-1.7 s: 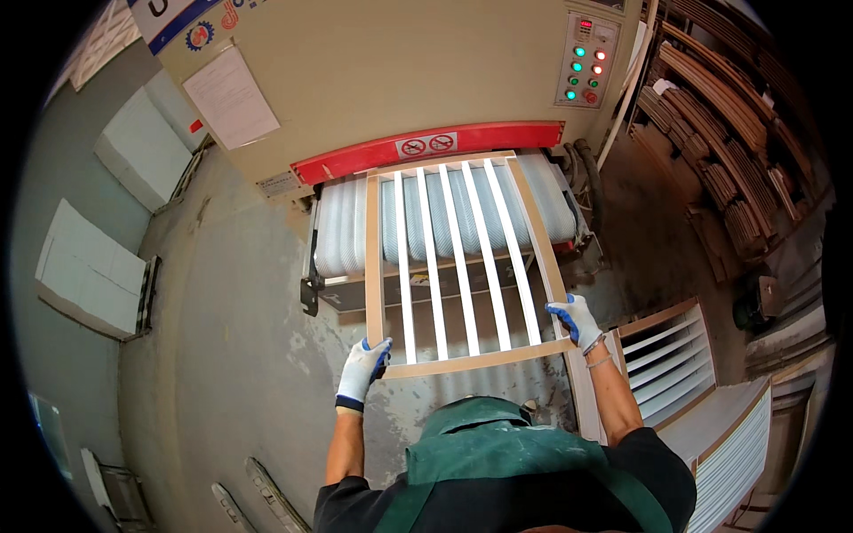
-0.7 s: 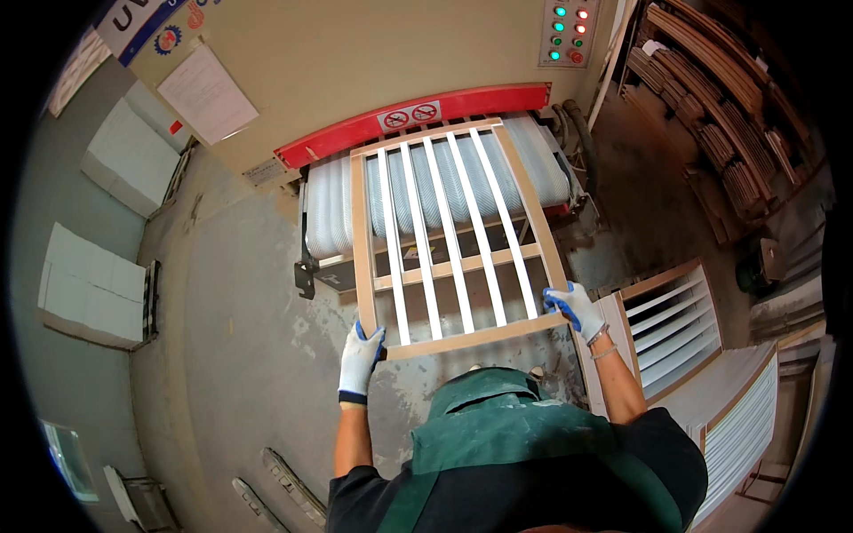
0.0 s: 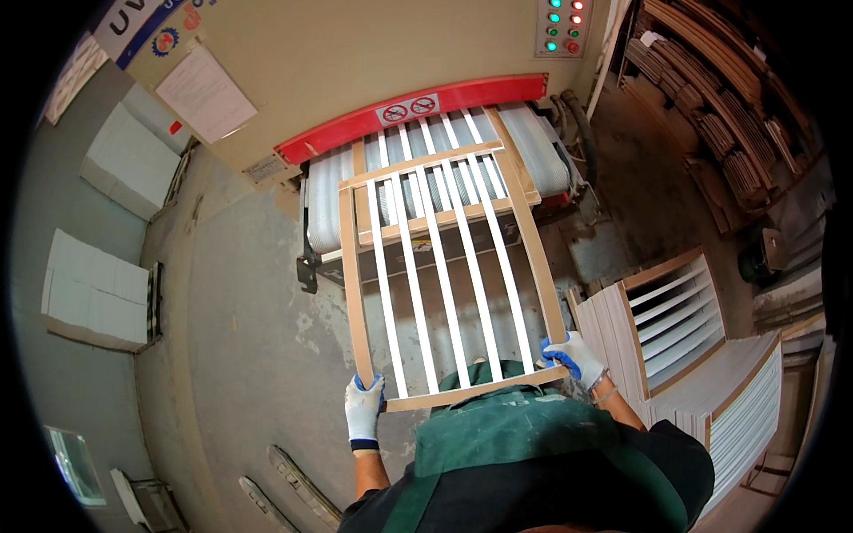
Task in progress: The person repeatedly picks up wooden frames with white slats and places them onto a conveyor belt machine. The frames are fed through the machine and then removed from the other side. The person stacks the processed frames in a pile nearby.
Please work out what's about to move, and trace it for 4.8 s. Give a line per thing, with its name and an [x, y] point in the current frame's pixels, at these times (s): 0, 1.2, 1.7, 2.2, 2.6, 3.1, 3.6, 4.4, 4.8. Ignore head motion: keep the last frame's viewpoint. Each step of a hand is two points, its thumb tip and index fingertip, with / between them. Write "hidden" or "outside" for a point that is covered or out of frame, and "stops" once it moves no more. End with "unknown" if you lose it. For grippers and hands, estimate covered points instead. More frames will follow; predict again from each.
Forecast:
wooden frame with white slats: [443, 270] [442, 273] [443, 262] [441, 243] [438, 227] [405, 196] [428, 145] stops
wooden frame with white slats: [674, 320] [674, 320] [674, 320] [674, 320] [674, 320] [674, 320] [673, 316] [653, 324] [650, 315]
left hand: [381, 378]/[374, 384] [380, 379]/[375, 385] [381, 365]/[369, 369] [377, 343]/[365, 349] [370, 321]/[365, 325] [353, 264]/[335, 255] [569, 315]/[566, 302] [572, 307]/[567, 296] [590, 297]/[585, 284]
right hand: [546, 347]/[546, 346] [541, 352]/[542, 350] [543, 336]/[543, 333] [539, 308]/[539, 306] [535, 279]/[530, 285] [614, 357]/[627, 360] [627, 370]/[629, 371] [602, 406]/[621, 417] [589, 407]/[586, 406]

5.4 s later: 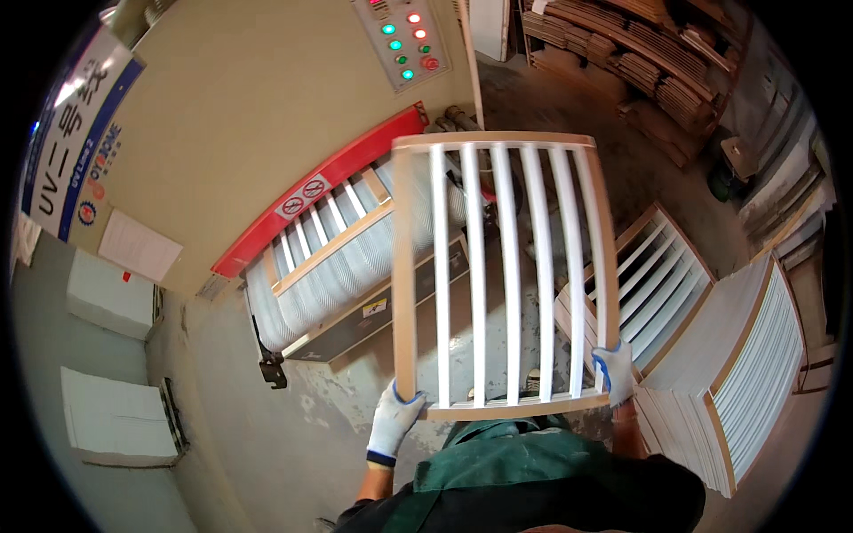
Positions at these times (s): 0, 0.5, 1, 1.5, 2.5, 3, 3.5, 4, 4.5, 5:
wooden frame with white slats: [509, 274] [329, 337] [272, 335] [247, 340] [228, 317] stops
wooden frame with white slats: [509, 270] [391, 317] [373, 299] [374, 278] [381, 306] [380, 319] [381, 324] [380, 327] [383, 325] [379, 310]
left hand: [421, 396]/[412, 388] [373, 443]/[372, 445] [348, 413]/[348, 417] [326, 376]/[337, 389] [344, 416]/[331, 410] [344, 429]/[333, 426] [345, 432]/[337, 431] [346, 435]/[338, 435] [346, 433]/[339, 436] [339, 417]/[332, 420]
right hand: [597, 349]/[600, 345] [502, 332]/[511, 326] [474, 314]/[477, 312] [487, 295]/[484, 298] [490, 347]/[490, 347] [489, 361]/[489, 362] [486, 369]/[488, 370] [483, 370]/[487, 373] [484, 368]/[486, 371] [477, 346]/[478, 348]

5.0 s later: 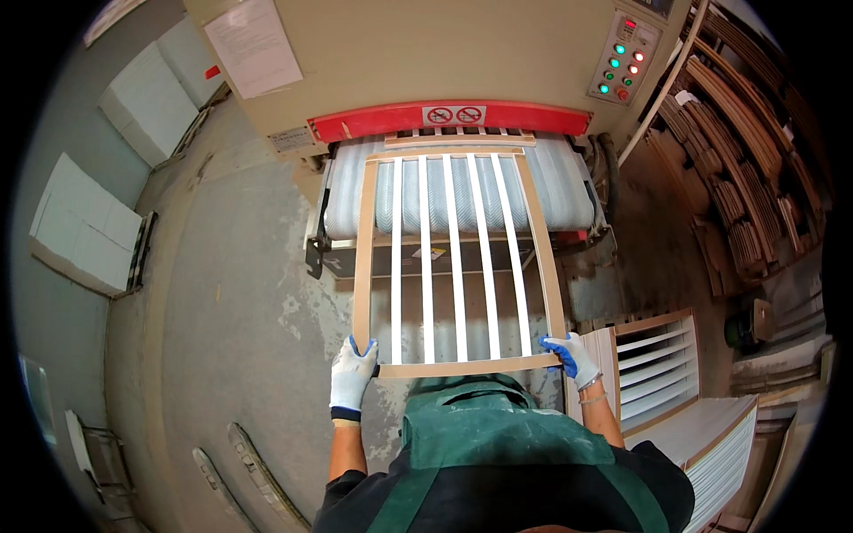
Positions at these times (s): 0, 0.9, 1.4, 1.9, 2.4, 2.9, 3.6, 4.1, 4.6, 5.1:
wooden frame with white slats: [454, 256] [413, 209] [453, 155] [453, 155] [453, 155] [453, 155] [453, 155] [453, 155] hidden hidden
wooden frame with white slats: hidden hidden hidden hidden [680, 363] [687, 341] [726, 295] [603, 238] [537, 212] [511, 193]
wooden frame with white slats: [654, 370] [654, 370] [655, 368] [655, 369] [637, 366] [643, 359] [577, 273] [489, 250] [480, 230] [479, 224]
left hand: [375, 344]/[359, 342] [354, 272]/[343, 265] [550, 350]/[552, 339] [587, 334]/[587, 311] [579, 316]/[572, 307] [587, 324]/[577, 313] [480, 379]/[466, 378] [404, 360]/[394, 366] [390, 330]/[393, 319] [385, 293]/[389, 309]
right hand: [546, 339]/[542, 341] [579, 384]/[576, 386] [605, 413]/[607, 413] [601, 413]/[600, 414] [569, 401]/[576, 402] [572, 446]/[568, 444] [626, 377]/[628, 368] [568, 329]/[570, 329] [566, 293]/[564, 293] [569, 292]/[568, 291]

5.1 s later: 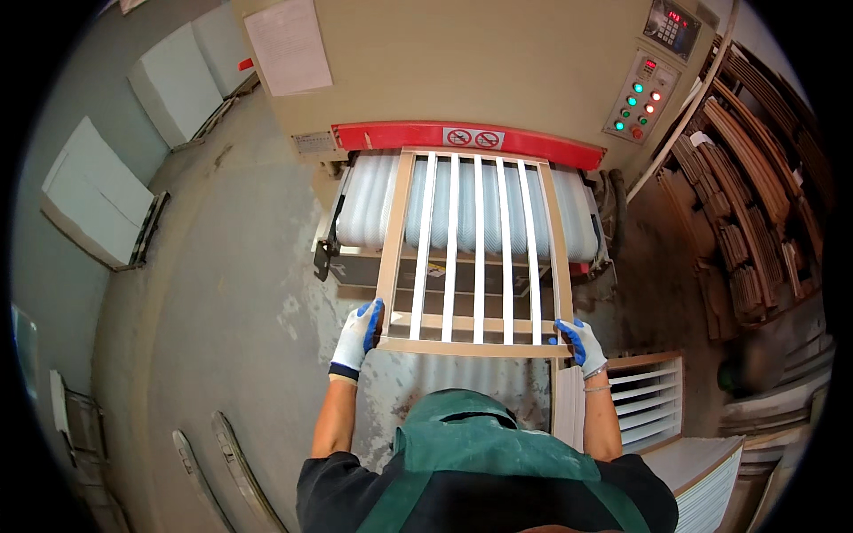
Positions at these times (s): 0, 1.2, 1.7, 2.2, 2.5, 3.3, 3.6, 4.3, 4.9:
wooden frame with white slats: [477, 248] [463, 293] [461, 296] [462, 296] [462, 297] [460, 271] [459, 261] [440, 224] [479, 166]
wooden frame with white slats: [640, 400] [640, 400] [640, 400] [640, 400] [640, 400] [640, 400] [640, 400] [640, 400] [622, 407]
left hand: [379, 306]/[381, 322] [369, 374]/[364, 385] [366, 378]/[360, 387] [367, 380]/[361, 387] [367, 380]/[361, 388] [371, 352]/[361, 361] [371, 330]/[363, 344] [332, 296]/[333, 302] [592, 367]/[591, 347]
right hand: [559, 322]/[558, 321] [544, 384]/[542, 383] [540, 389]/[539, 388] [538, 390]/[536, 390] [537, 389]/[535, 388] [547, 354]/[543, 354] [560, 348]/[551, 343] [576, 437]/[566, 434] [578, 460]/[582, 466]

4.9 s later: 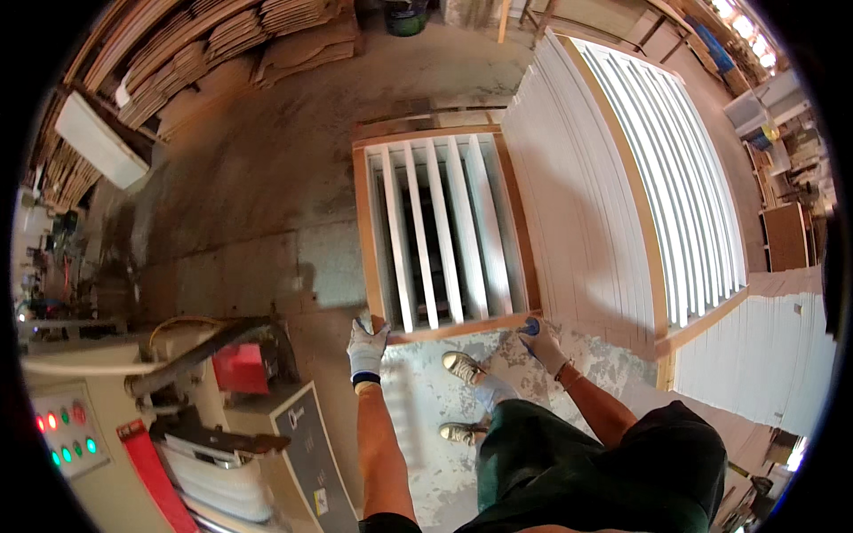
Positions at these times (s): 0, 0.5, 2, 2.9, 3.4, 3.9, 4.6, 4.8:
wooden frame with white slats: [444, 233] [437, 226] outside outside outside outside outside outside
left hand: [388, 327]/[360, 322] [375, 319]/[361, 321] outside outside outside outside outside outside
right hand: [522, 334]/[531, 320] [515, 315]/[535, 295] [449, 480]/[439, 459] [379, 511]/[378, 505] [355, 495]/[352, 494] [397, 508]/[398, 503] [439, 512]/[437, 504] [442, 511]/[438, 501]

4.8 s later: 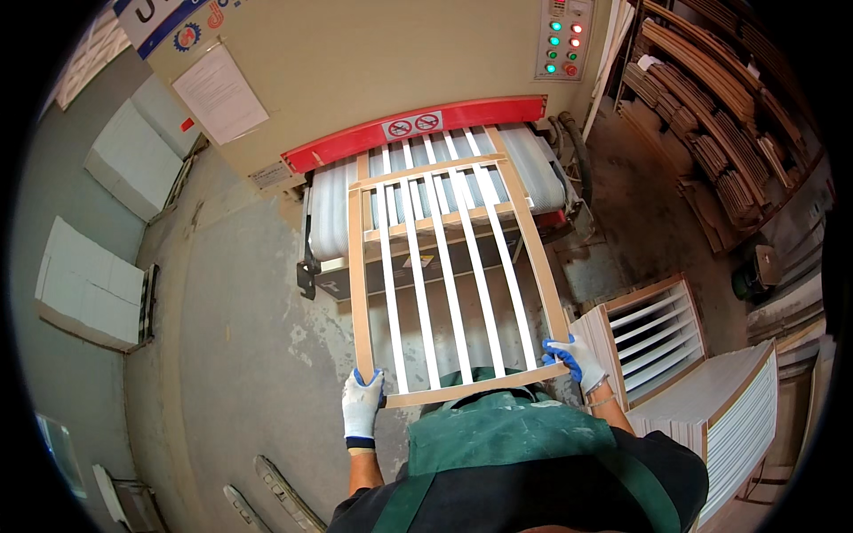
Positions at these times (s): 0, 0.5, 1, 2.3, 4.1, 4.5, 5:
wooden frame with white slats: [449, 274] [447, 276] [445, 277] [439, 240] hidden [426, 172] [426, 172]
pair of wooden frames with white slats: [653, 337] [653, 337] [653, 337] [653, 337] [673, 326] [673, 308] [647, 260]
left hand: [380, 373]/[369, 376] [380, 377]/[368, 379] [379, 378]/[367, 381] [368, 325]/[356, 334] [607, 297]/[602, 289] [626, 282]/[619, 272] [552, 310]/[537, 302]
right hand: [550, 344]/[548, 343] [546, 346]/[544, 347] [543, 348]/[540, 351] [545, 295]/[536, 297] [626, 397]/[641, 403] [625, 407]/[625, 408] [645, 385]/[648, 383]

